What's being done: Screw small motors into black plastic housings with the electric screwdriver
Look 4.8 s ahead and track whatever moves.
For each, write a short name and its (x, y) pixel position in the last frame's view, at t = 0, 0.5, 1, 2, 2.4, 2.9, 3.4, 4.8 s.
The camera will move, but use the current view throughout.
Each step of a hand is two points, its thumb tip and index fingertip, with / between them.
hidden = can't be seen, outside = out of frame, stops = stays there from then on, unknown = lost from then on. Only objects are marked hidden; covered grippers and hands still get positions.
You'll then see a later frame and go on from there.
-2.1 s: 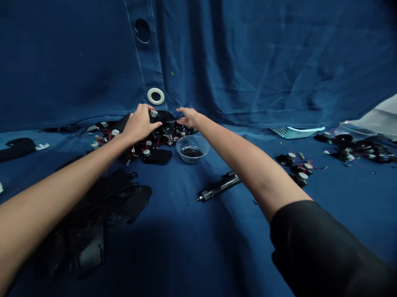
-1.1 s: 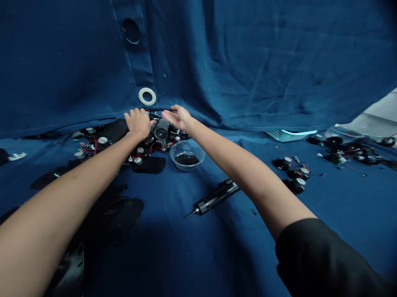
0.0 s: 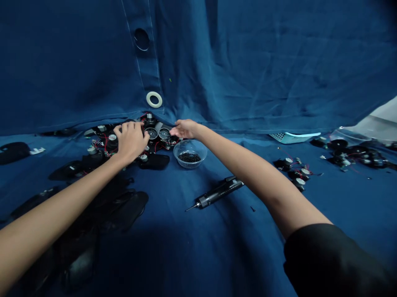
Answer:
black electric screwdriver: (219, 191) (219, 191) (219, 191) (219, 191) (219, 191) (219, 191) (223, 189) outside
left hand: (147, 131)/(143, 125) (131, 134)/(130, 130) (141, 113)/(139, 112) (115, 127)/(123, 128) (94, 234)/(97, 208) (94, 231)/(92, 207) (113, 230)/(116, 211) (301, 193)/(292, 181)
right hand: (175, 122)/(172, 128) (168, 126)/(170, 126) (146, 121)/(145, 116) (189, 150)/(186, 155) (261, 192)/(258, 188) (237, 196)/(235, 200) (226, 181)/(231, 189) outside

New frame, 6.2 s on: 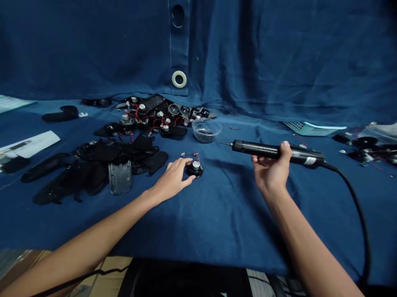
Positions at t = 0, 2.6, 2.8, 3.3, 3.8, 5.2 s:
black electric screwdriver: (276, 153) (272, 153) (273, 153) (270, 153) (274, 154) (256, 163)
small motor with red wires on round black mount: (195, 168) (201, 171) (201, 171) (200, 175) stops
left hand: (193, 177)/(194, 163) (231, 292)/outside (201, 180)/(212, 172) (202, 187)/(199, 170) (208, 131)/(209, 129) (181, 145)/(175, 141)
right hand: (286, 144)/(271, 153) (292, 141)/(273, 155) (290, 142)/(273, 155) (288, 142)/(270, 155) (291, 142)/(272, 154) (257, 157)/(256, 160)

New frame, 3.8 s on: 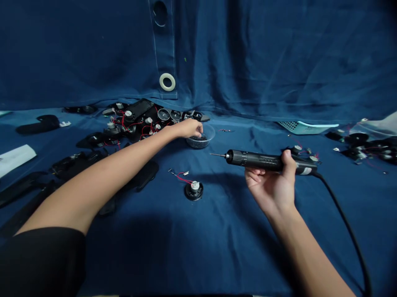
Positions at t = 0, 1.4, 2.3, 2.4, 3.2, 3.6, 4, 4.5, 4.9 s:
black electric screwdriver: (270, 163) (252, 169) (248, 170) stops
small motor with red wires on round black mount: (194, 190) (194, 190) (199, 191) (198, 193) (199, 194) stops
black plastic housing shell: (146, 175) (146, 175) (165, 168) (173, 171) (167, 188) (175, 191) (183, 196) (186, 194) (188, 194)
left hand: (200, 136)/(202, 133) (171, 154)/(165, 150) (172, 163)/(174, 147) (176, 166)/(174, 151) (164, 188)/(169, 183) (174, 193)/(174, 191) (182, 206)/(188, 195) (184, 205)/(190, 195) (186, 208)/(189, 199)
right hand: (288, 150)/(269, 164) (253, 164)/(252, 167) (198, 197)/(199, 186) (200, 198)/(197, 188) (197, 200)/(198, 192) stops

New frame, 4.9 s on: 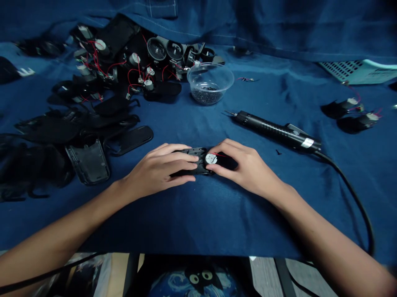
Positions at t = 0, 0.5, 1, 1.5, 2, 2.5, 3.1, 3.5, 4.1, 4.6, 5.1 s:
left hand: (191, 177)/(196, 167) (192, 179)/(198, 168) (191, 179)/(200, 167) (190, 178)/(200, 168) (183, 169)/(201, 170) (185, 169)/(201, 170) (184, 169)/(201, 170) (183, 169)/(200, 169) (184, 170)/(200, 169) (183, 169)/(200, 169) (193, 176)/(203, 167)

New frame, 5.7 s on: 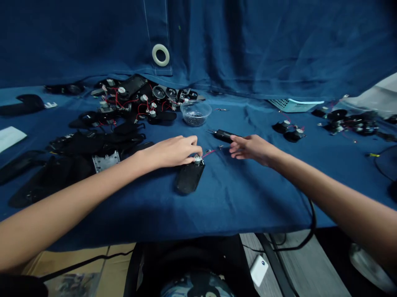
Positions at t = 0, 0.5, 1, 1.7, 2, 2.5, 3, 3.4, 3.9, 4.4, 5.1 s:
black electric screwdriver: (243, 143) (243, 141) (247, 140) (280, 119) (278, 124) (286, 124) (278, 126) (270, 128) (263, 131) (256, 133) (254, 133)
small motor with red wires on round black mount: (197, 158) (185, 163) stops
black plastic housing shell: (189, 175) (199, 163) stops
left hand: (194, 159)/(200, 157) (189, 165)/(180, 160) (209, 137)/(208, 129) (191, 119)/(192, 122) (191, 117)/(193, 120) (197, 111)/(198, 112) (192, 97)/(194, 105) (196, 121)/(198, 117) (191, 126)/(193, 126) (186, 125)/(188, 123) (190, 128)/(190, 124)
right hand: (230, 137)/(231, 146) (230, 132)/(229, 139) (242, 132)/(232, 137) (273, 112)/(269, 116) (265, 120)/(259, 123) (277, 120)/(265, 113) (273, 121)/(265, 121) (263, 124)/(255, 124) (256, 126)/(245, 125) (253, 128)/(241, 127) (252, 130)/(235, 126)

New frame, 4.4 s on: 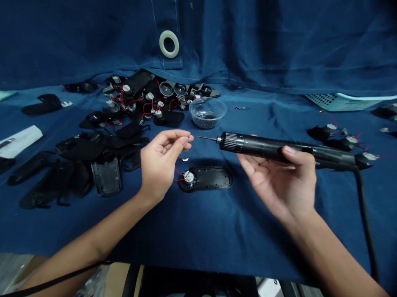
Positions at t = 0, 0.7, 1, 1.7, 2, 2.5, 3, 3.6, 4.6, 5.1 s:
black electric screwdriver: (287, 151) (284, 151) (284, 152) (273, 152) (270, 152) (274, 153) (268, 152) (270, 152) (369, 101) (281, 127)
left hand: (187, 138)/(189, 134) (192, 141)/(193, 137) (191, 140)/(192, 136) (192, 145)/(194, 137) (191, 144)/(192, 139) (192, 147)/(196, 143) (194, 149)/(196, 143) (190, 147)/(190, 143) (193, 188)/(195, 161) (191, 193)/(196, 168)
right hand: (284, 146)/(265, 142) (283, 149)/(256, 140) (281, 148)/(254, 142) (273, 147)/(253, 145) (272, 148)/(254, 147) (271, 146)/(255, 147) (269, 147)/(254, 147) (272, 147)/(256, 146) outside (314, 113)/(285, 126)

